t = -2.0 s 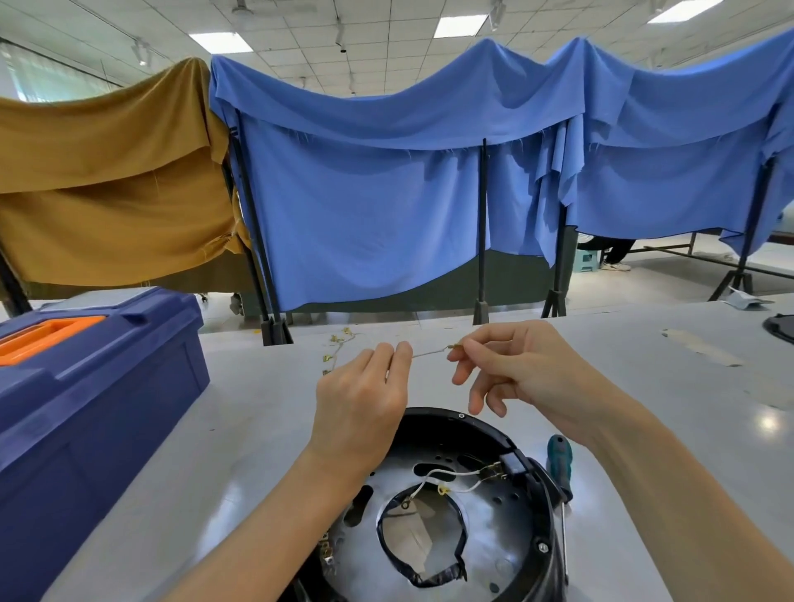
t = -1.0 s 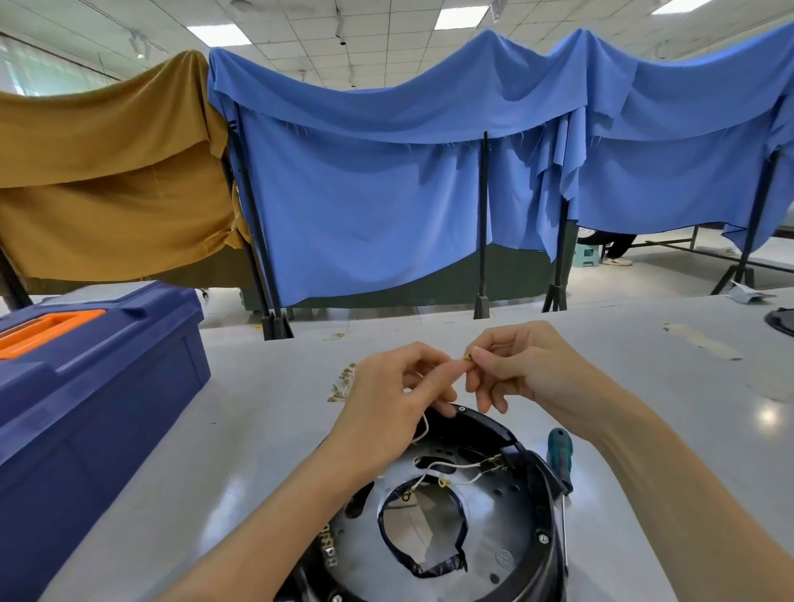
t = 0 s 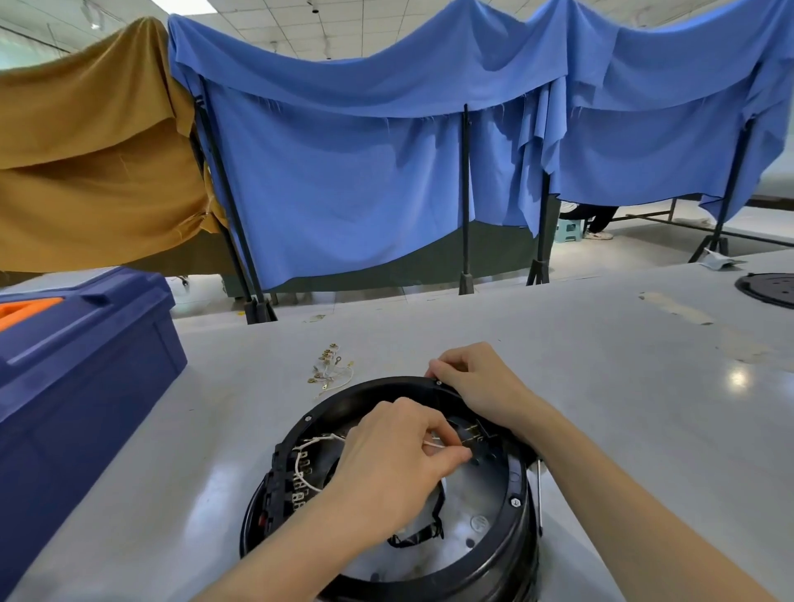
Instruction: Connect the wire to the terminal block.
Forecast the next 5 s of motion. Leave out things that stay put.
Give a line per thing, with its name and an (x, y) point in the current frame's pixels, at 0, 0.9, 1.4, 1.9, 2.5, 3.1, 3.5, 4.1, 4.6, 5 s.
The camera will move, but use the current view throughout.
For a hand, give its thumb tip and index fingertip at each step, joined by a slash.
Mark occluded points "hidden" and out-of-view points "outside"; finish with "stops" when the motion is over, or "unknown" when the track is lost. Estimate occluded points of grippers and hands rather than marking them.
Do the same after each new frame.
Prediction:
white wire with brass connectors: (310, 457) (338, 451) (339, 455) (337, 456) (338, 450) (388, 465) (350, 470) (344, 456) (367, 442) (361, 480)
left hand: (478, 444)/(466, 449) (466, 416)/(464, 423) (471, 422)/(466, 428) (477, 429)/(474, 438) (479, 427)/(477, 436) (411, 396)/(416, 393) (350, 415)/(347, 419) (333, 401)/(338, 407) (352, 380)/(351, 407) (365, 436)/(349, 463)
right hand: (433, 359)/(427, 388) (433, 361)/(426, 387) (433, 360)/(426, 386) (413, 375)/(420, 386) (414, 376)/(423, 387) (414, 376)/(422, 388) (411, 351)/(413, 355) (392, 431)/(372, 424) (386, 409)/(376, 412) (357, 413)/(367, 431)

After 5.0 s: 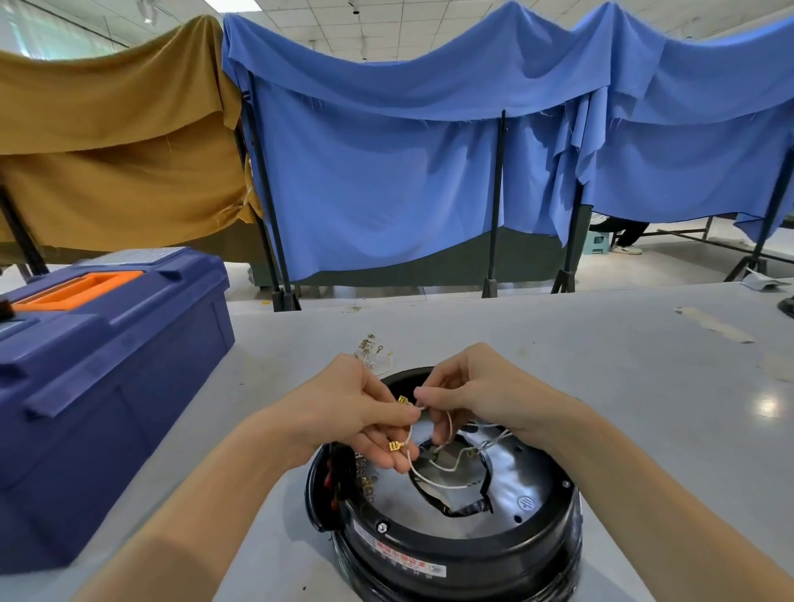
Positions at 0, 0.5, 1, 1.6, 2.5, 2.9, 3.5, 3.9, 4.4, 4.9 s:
black round cooker base: (449, 490) (452, 488) (497, 505) (495, 513) stops
white wire with brass connectors: (417, 454) (422, 486) (448, 509) (436, 508) (426, 506) stops
left hand: (423, 414)/(404, 439) (384, 389)/(365, 381) (408, 389)/(394, 384) (401, 416)/(379, 447) (389, 419)/(378, 436) (386, 420)/(380, 443) (379, 420)/(382, 455) (380, 420)/(383, 453) (386, 420)/(379, 434) (395, 431)/(378, 443)
right hand: (414, 394)/(421, 411) (415, 435)/(430, 451) (437, 460)/(452, 468) (428, 446)/(434, 453) (414, 446)/(421, 456) (410, 443)/(418, 455) (422, 440)/(417, 448) (418, 431)/(413, 440) (414, 428)/(419, 424) (410, 456)/(417, 473)

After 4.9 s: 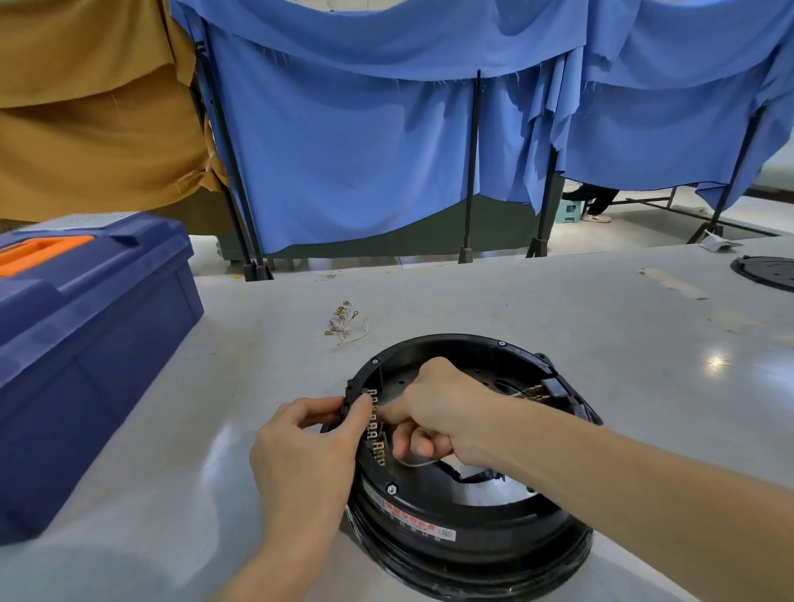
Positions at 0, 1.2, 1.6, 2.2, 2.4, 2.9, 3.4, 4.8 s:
white wire with brass connectors: (399, 459) (385, 435) (384, 428) (387, 426) (386, 426) (387, 436) (387, 438) (392, 423)
left hand: (370, 388)/(354, 400) (364, 390)/(357, 409) (364, 391)/(356, 406) (365, 390)/(354, 404) (367, 391)/(350, 409) (365, 390)/(356, 425) (362, 390)/(358, 427) (375, 415)/(354, 425)
right hand: (386, 413)/(393, 427) (386, 421)/(393, 427) (389, 419)/(388, 423) (393, 417)/(393, 424) (394, 417)/(398, 424) (393, 424)/(391, 430) (392, 417)/(384, 425) (383, 440)/(406, 447)

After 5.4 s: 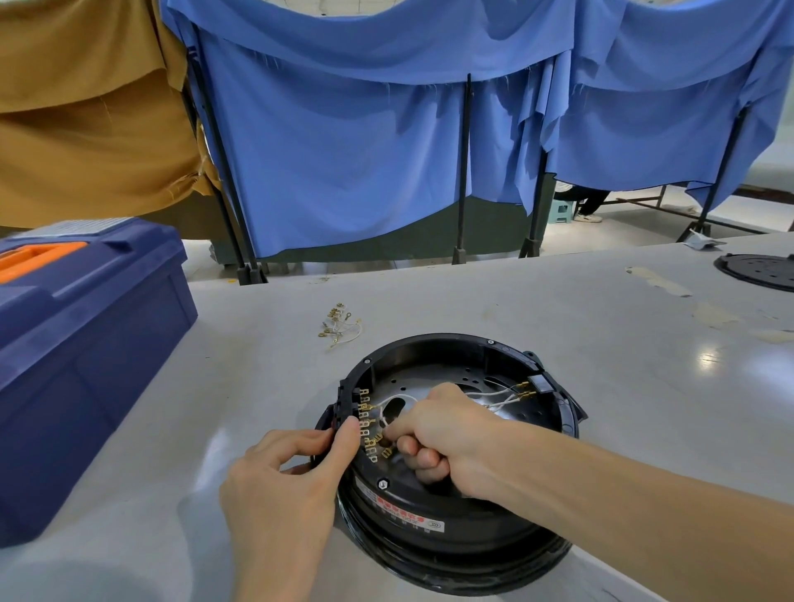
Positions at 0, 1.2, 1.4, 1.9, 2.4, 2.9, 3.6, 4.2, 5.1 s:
white wire with brass connectors: (383, 425) (384, 423) (383, 422) (383, 421) (384, 420) (383, 421) (394, 458) (388, 456) (388, 455)
left hand: (358, 419)/(347, 440) (354, 423)/(350, 445) (352, 423)/(351, 444) (349, 424)/(349, 446) (348, 425)/(349, 446) (350, 426)/(350, 447) (344, 417)/(341, 438) (339, 422)/(343, 436) (338, 421)/(341, 449)
right hand: (391, 436)/(403, 436) (386, 440)/(395, 440) (381, 441)/(392, 443) (390, 440)/(399, 441) (387, 440)/(396, 441) (378, 432)/(394, 445) (384, 436)/(383, 439) stops

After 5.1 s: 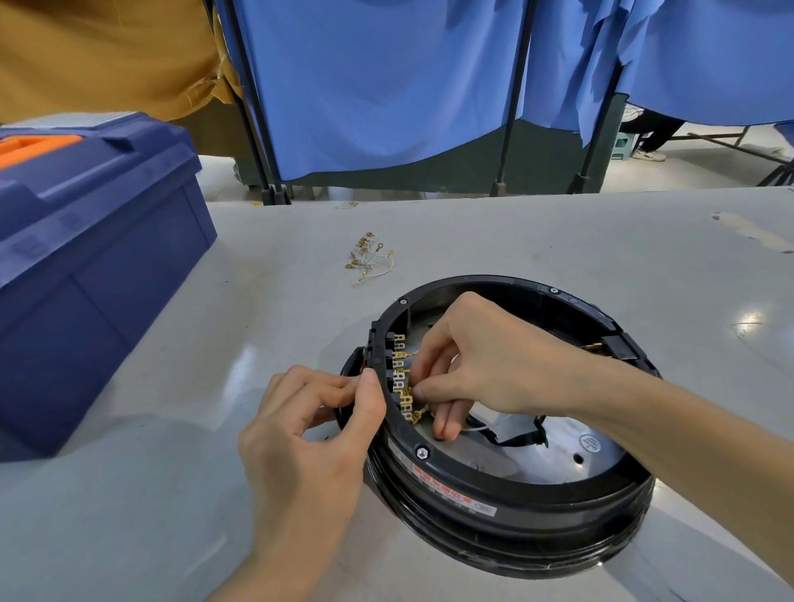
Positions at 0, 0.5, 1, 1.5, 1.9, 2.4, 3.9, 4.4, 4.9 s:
white wire with brass connectors: (424, 412) (428, 414) (452, 438) (424, 388) (422, 380) (420, 376) (429, 414) stops
left hand: (371, 374)/(373, 404) (371, 373)/(375, 400) (372, 375)/(378, 409) (371, 376)/(378, 412) (370, 376)/(375, 413) (371, 377)/(378, 416) (396, 396)/(382, 395) (398, 395)/(382, 395) (401, 401)/(375, 407)
right hand: (417, 390)/(418, 395) (419, 391)/(421, 396) (420, 395)/(417, 395) (413, 371)/(426, 379) (418, 393)/(435, 409) (411, 394)/(428, 397) (418, 415)/(463, 428) (430, 405)/(438, 427) (418, 415)/(433, 425)

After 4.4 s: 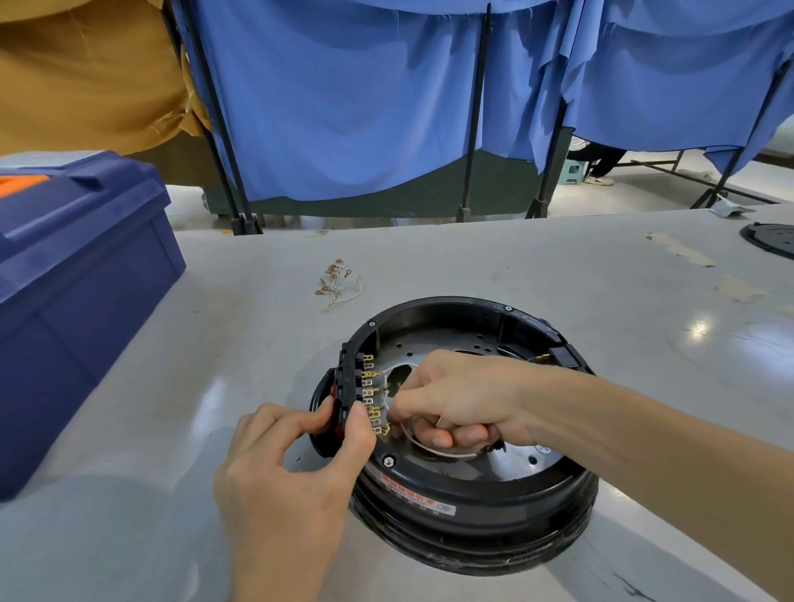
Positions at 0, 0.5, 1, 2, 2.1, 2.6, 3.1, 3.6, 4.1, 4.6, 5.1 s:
white wire with brass connectors: (402, 428) (399, 429) (392, 415) (388, 412) (388, 411) (392, 418) (388, 423) (387, 412) stops
left hand: (362, 409)/(349, 412) (365, 413)/(342, 423) (362, 411)/(338, 461) (358, 413)/(335, 468) (357, 413)/(338, 465) (356, 413)/(332, 469) (355, 416)/(333, 471) (356, 416)/(333, 471) (354, 414)/(334, 471) (354, 414)/(337, 467) (356, 412)/(340, 458)
right hand: (395, 418)/(403, 438) (384, 428)/(398, 437) (392, 425)/(420, 429) (394, 430)/(406, 437) (393, 431)/(410, 438) (394, 432)/(402, 414) (389, 437)/(390, 430) (383, 434)/(386, 433) (395, 427)/(401, 450) (395, 419)/(397, 444) (391, 429)/(392, 442)

